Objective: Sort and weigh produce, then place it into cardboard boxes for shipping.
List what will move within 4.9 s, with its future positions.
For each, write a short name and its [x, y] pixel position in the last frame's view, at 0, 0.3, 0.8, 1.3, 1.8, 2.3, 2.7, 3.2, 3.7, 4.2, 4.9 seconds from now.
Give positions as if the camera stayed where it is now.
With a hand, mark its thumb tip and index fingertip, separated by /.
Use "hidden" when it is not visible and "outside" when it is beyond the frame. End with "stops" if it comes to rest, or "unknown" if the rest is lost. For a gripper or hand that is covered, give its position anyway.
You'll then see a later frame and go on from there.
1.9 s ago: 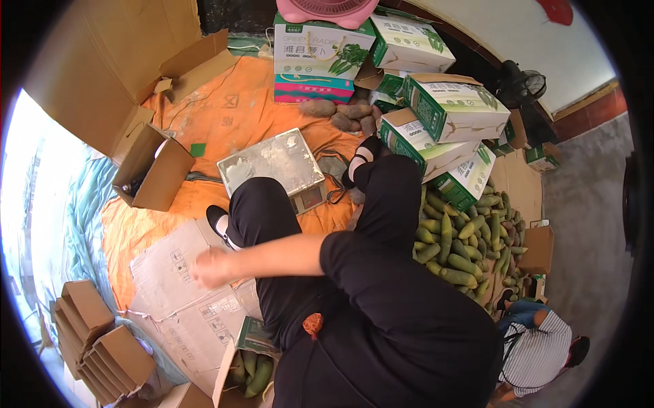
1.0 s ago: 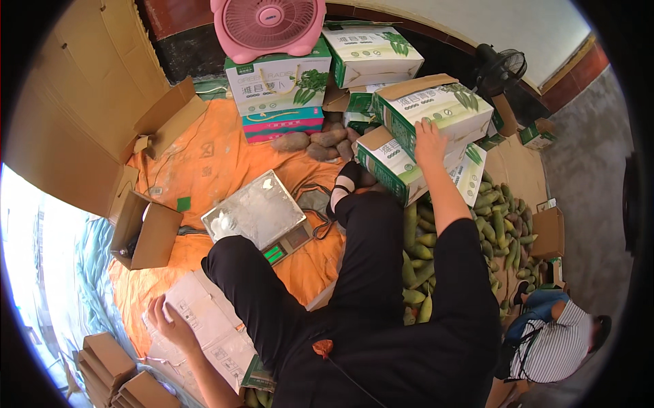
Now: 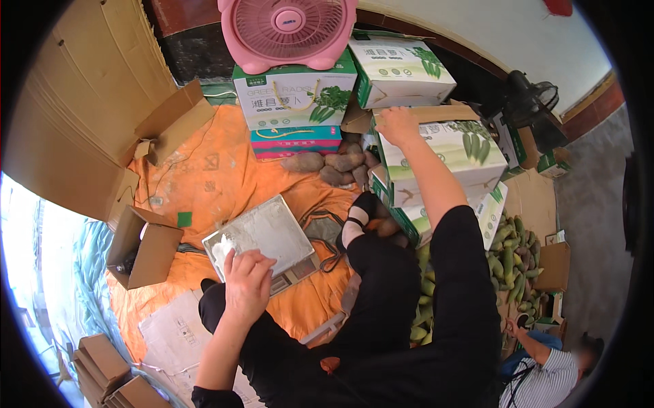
green and white radish carton with yellow handle: [441, 158] [437, 153] [445, 167] [440, 168] [216, 288] [242, 258] [257, 273] [261, 260] [267, 247] [278, 242] [275, 239]
green and white radish carton: [404, 214] [404, 214] [404, 214] [404, 214] [404, 214] [404, 214] [404, 214] [404, 214] [432, 219] [443, 194] [439, 191]
left hand: [268, 273]/[272, 263] [266, 275]/[269, 265] [264, 275]/[268, 267] [253, 283]/[257, 277] [221, 295]/[220, 288] [221, 297]/[220, 288] [230, 293]/[225, 276] [257, 292]/[247, 255] [250, 292]/[242, 263] [246, 288]/[241, 262] [249, 286]/[245, 260]
right hand: [380, 126]/[386, 116] [379, 119]/[387, 109] [398, 121]/[415, 124] [446, 107]/[468, 121] [222, 222]/[262, 209] [227, 281]/[231, 273] [278, 271]/[275, 266] [275, 261]/[273, 260] [403, 237]/[405, 234] [430, 210]/[443, 206] [445, 206]/[460, 201]

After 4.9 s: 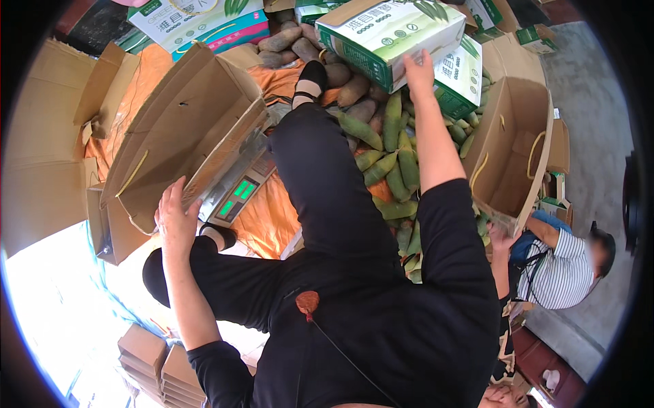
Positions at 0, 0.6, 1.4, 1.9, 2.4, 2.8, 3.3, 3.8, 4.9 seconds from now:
green and white radish carton with yellow handle: [184, 138] [183, 140] [182, 139] [176, 145] [174, 160] [182, 153] [188, 156] stops
green and white radish carton: [388, 39] [374, 46] stops
green radish: [358, 130] [358, 130] [369, 105] [376, 91] [176, 133] [185, 179] [212, 175] stops
green radish: hidden hidden hidden hidden hidden hidden hidden [406, 158] [400, 118]
left hand: [195, 204]/[182, 177] [190, 205]/[178, 180] [193, 208]/[180, 183] [189, 213]/[176, 191] [182, 225]/[184, 222] [186, 227]/[186, 222] [184, 228]/[185, 222] [183, 225]/[182, 217] [189, 226]/[189, 218]
right hand: [403, 56]/[422, 51] [373, 155]/[380, 142] [350, 143]/[344, 127] [391, 95]/[401, 71] [182, 137]/[162, 102] [175, 170]/[173, 150] [270, 48]/[256, 38] [401, 146]/[411, 142] [413, 112]/[414, 122]

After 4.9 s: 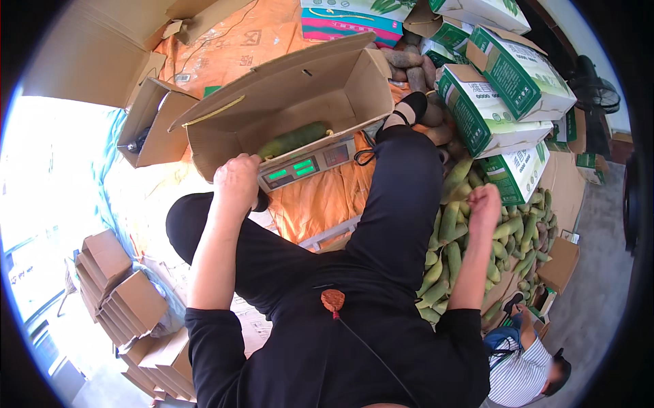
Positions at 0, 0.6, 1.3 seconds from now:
green radish: [474, 184] [304, 94] [302, 111]
right hand: [489, 186]/[485, 193] [375, 17]/[360, 42] [446, 140]/[445, 144]

